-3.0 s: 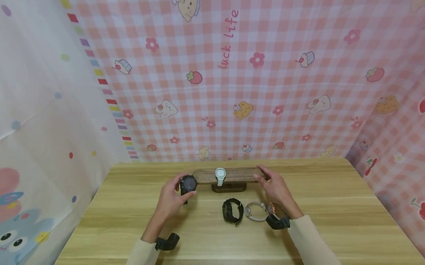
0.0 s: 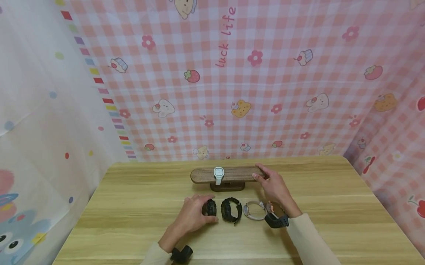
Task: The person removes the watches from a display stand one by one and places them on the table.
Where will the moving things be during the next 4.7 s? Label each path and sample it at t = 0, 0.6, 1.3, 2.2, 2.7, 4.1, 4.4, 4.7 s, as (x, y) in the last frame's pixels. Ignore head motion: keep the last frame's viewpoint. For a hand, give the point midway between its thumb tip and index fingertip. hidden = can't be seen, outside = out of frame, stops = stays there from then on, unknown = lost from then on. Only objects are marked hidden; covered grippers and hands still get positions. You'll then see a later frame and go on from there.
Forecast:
white digital watch: (218, 174) (219, 174) (218, 173) (204, 173) (198, 173) (178, 201) (180, 204) (181, 205)
left hand: (215, 203) (219, 173) (221, 170) (207, 172) (202, 172) (181, 197) (183, 200) (185, 201)

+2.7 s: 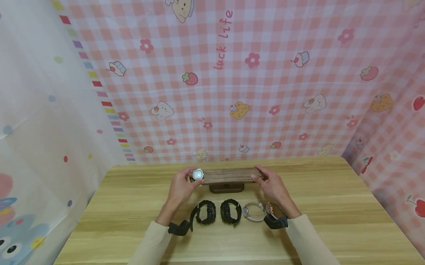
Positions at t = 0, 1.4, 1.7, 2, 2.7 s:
white digital watch: (197, 175) (178, 203) (179, 206) (181, 207) (183, 211)
left hand: (201, 173) (180, 199) (182, 202) (184, 203) (188, 207)

